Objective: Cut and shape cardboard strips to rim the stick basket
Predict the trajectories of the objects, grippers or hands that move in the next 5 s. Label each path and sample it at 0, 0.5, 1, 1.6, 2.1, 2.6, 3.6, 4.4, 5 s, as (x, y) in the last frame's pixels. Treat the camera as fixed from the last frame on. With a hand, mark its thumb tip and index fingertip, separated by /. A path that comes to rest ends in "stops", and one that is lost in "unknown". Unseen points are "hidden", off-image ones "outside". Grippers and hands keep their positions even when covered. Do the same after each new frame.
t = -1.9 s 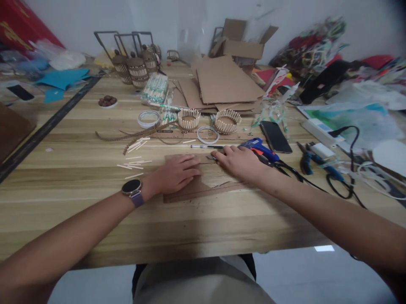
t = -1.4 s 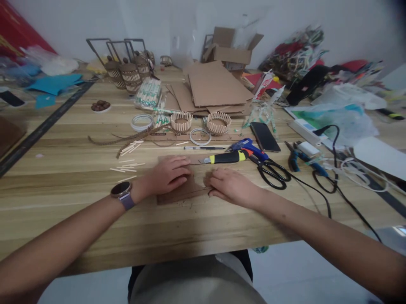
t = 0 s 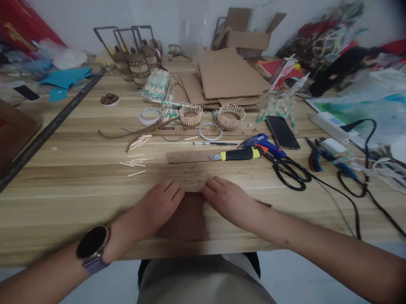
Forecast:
notched brown cardboard piece: (188, 215) (190, 214) (197, 213) (199, 215) (195, 216) (194, 181) (189, 185) (189, 186) (190, 189)
yellow and black utility knife: (237, 155) (237, 155) (237, 155) (237, 155) (237, 155) (237, 155) (232, 155) (238, 195) (234, 195)
left hand: (173, 197)/(179, 198) (167, 206)/(180, 200) (205, 190)/(206, 197) (209, 190)/(207, 195) (200, 194)/(201, 196) (184, 190)/(188, 185) (174, 204)/(190, 201) (193, 193)/(194, 193) (197, 192)/(201, 181)
right hand: (208, 192)/(207, 199) (222, 199)/(214, 198) (229, 191)/(226, 197) (225, 190)/(228, 195) (230, 189)/(229, 191) (236, 185)/(229, 186) (219, 161)/(215, 148) (224, 197)/(230, 196) (222, 198)/(227, 196)

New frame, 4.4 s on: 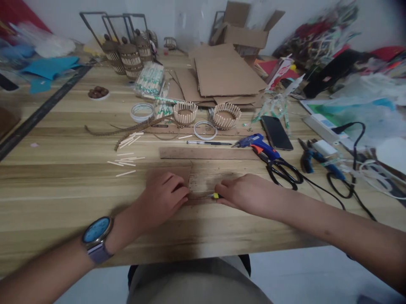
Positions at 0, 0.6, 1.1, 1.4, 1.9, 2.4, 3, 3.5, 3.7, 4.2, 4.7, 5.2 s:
notched brown cardboard piece: (181, 187) (182, 190) (183, 190) (183, 189) (202, 199) (204, 154) (182, 151) (175, 147) (162, 126) (158, 137) (161, 140) (161, 139)
yellow and black utility knife: (232, 196) (227, 197) (227, 198) (236, 197) (230, 161) stops
black scissors: (281, 170) (281, 170) (281, 170) (281, 170) (281, 170) (281, 170) (280, 170) (287, 207) (251, 220) (225, 217) (217, 212) (216, 211)
left hand: (185, 194)/(186, 195) (190, 193)/(194, 181) (189, 195)/(195, 182) (189, 194)/(194, 182) (194, 197)/(197, 195) (203, 189)/(193, 165) (188, 187)/(186, 173) (192, 183)/(184, 160) (189, 176)/(176, 145) (182, 173)/(169, 143) (184, 177)/(172, 145) (186, 177)/(173, 147)
right hand: (217, 199)/(223, 197) (215, 200)/(220, 197) (225, 194)/(222, 198) (234, 194)/(234, 198) (214, 188)/(213, 175) (210, 182)/(214, 200) (290, 179)/(282, 172) (283, 210)/(273, 191) (238, 218)/(232, 200) (221, 225)/(204, 218) (214, 216)/(197, 214) (213, 216)/(196, 215)

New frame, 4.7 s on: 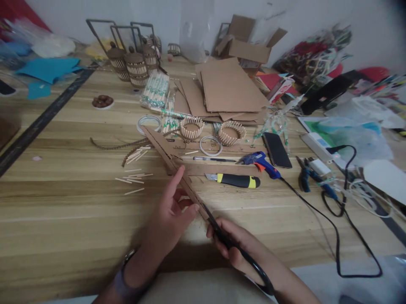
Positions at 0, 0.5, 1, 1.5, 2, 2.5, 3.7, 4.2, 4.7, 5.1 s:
black scissors: (232, 245) (230, 244) (229, 245) (229, 244) (229, 242) (231, 242) (231, 247) (227, 240) (225, 241) (224, 242)
left hand: (196, 203)/(182, 167) (199, 204)/(183, 168) (197, 205)/(183, 169) (198, 205)/(183, 169) (198, 203)/(183, 170) (198, 203)/(183, 171) (191, 196)/(187, 212) (195, 200)/(191, 215) (194, 200)/(191, 214) (191, 196)/(187, 211)
right hand: (230, 251)/(208, 239) (229, 251)/(207, 240) (230, 251)/(206, 239) (229, 251)/(205, 239) (223, 249)/(208, 242) (222, 249)/(209, 246) (213, 252)/(210, 245) (217, 245)/(207, 241) (201, 247)/(206, 242) (201, 248)/(208, 247)

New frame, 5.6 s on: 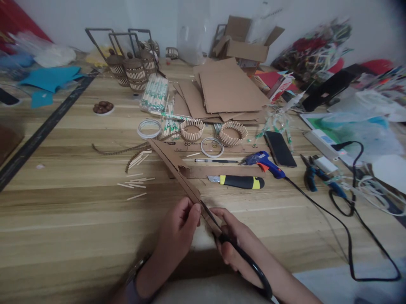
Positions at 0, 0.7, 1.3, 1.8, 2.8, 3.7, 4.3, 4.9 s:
notched brown cardboard piece: (180, 173) (181, 173) (181, 176) (182, 174) (181, 174) (185, 176) (186, 174) (190, 174)
black scissors: (230, 243) (229, 244) (233, 242) (229, 244) (228, 217) (250, 244) (238, 242) (232, 238)
left hand: (199, 204)/(195, 219) (198, 202)/(195, 216) (200, 203)/(196, 216) (199, 202)/(196, 217) (195, 198)/(193, 207) (202, 205)/(204, 212) (208, 209)/(207, 215) (211, 214)/(210, 221)
right hand: (214, 243)/(205, 213) (215, 251)/(199, 216) (225, 243)/(202, 215) (216, 246)/(198, 217) (205, 223)/(207, 208) (239, 250)/(226, 248) (222, 249)/(213, 233) (215, 240)/(215, 243)

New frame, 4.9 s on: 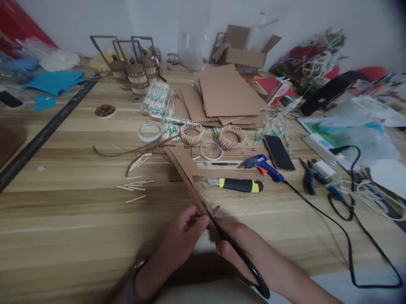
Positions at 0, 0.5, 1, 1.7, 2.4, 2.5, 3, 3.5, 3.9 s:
notched brown cardboard piece: (189, 177) (190, 176) (192, 176) (188, 182) (189, 184) (189, 183) (188, 184) (193, 187) (196, 188)
black scissors: (230, 241) (232, 243) (233, 246) (235, 256) (233, 247) (233, 248) (238, 246) (236, 243) (234, 240)
left hand: (210, 217)/(209, 224) (211, 217)/(209, 224) (212, 218)/(210, 227) (200, 206)/(196, 217) (203, 209)/(199, 220) (203, 208)/(200, 220) (200, 206)/(198, 217) (210, 212)/(204, 225) (212, 215)/(206, 227)
right hand: (214, 243)/(214, 247) (210, 239)/(209, 243) (214, 239)/(215, 251) (208, 259)/(227, 260) (213, 255)/(227, 259) (212, 255)/(223, 259) (221, 249)/(211, 224) unknown

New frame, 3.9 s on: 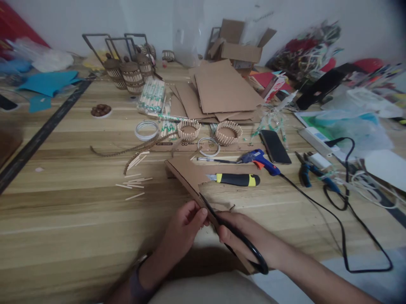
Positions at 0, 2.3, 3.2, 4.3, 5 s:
notched brown cardboard piece: (193, 183) (189, 181) (182, 187) (186, 190) (188, 192)
black scissors: (230, 231) (234, 240) (234, 247) (231, 243) (229, 240)
left hand: (209, 208)/(204, 221) (202, 245)/(196, 260) (188, 198)/(185, 208) (191, 203)/(191, 213) (194, 202)/(193, 213)
right hand: (215, 229)/(217, 241) (210, 245)/(225, 249) (215, 256)/(226, 255) (211, 255)/(226, 251) (213, 250)/(220, 247)

